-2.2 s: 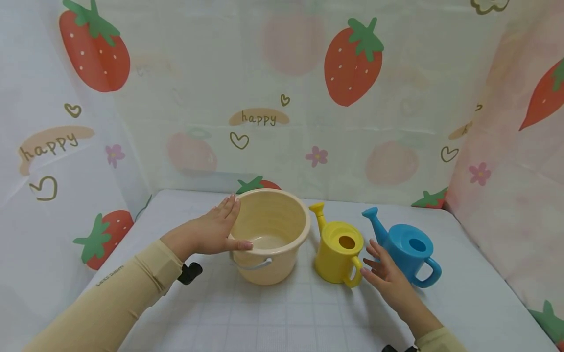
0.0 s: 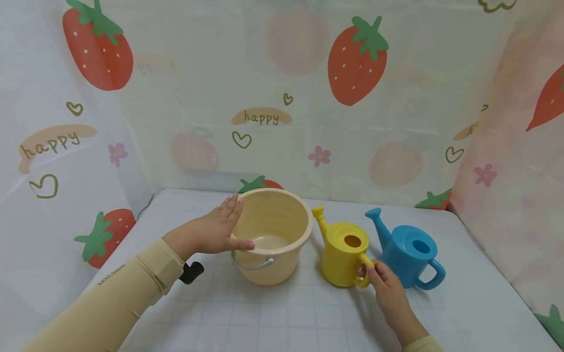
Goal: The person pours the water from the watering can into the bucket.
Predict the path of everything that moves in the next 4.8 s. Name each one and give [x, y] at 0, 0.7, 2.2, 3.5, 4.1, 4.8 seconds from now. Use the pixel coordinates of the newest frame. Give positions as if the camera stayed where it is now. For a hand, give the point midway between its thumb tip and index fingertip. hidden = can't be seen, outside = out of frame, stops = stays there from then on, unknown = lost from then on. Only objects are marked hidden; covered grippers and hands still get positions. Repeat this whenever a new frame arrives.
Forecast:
yellow watering can: [345, 254] [354, 259] [380, 231] [364, 204] [353, 204] [348, 205]
right hand: [355, 258] [370, 254] [398, 228] [381, 189] [364, 188] [353, 186]

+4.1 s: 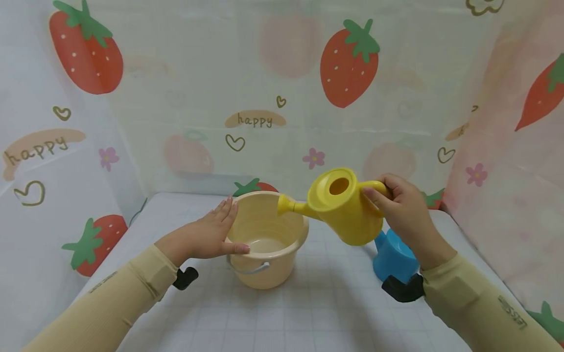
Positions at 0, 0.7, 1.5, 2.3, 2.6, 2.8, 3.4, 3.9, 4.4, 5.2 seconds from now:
right hand: [358, 190] [347, 188] stops

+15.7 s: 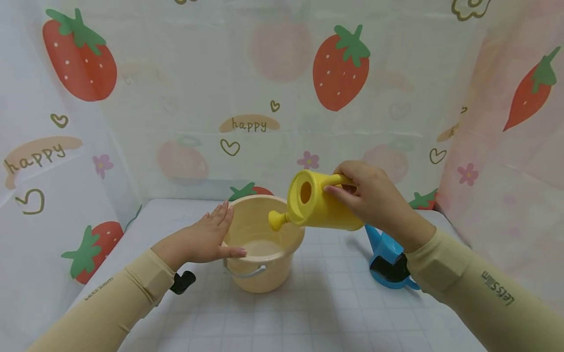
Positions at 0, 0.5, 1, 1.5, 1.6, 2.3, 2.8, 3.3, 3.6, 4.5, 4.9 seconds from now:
yellow watering can: [325, 201] [324, 199] [322, 200] [321, 200] [319, 200] [313, 202] [307, 203] [301, 202] stops
right hand: [322, 189] [320, 189] [316, 190] [312, 189] [311, 190] [304, 191] [297, 193] stops

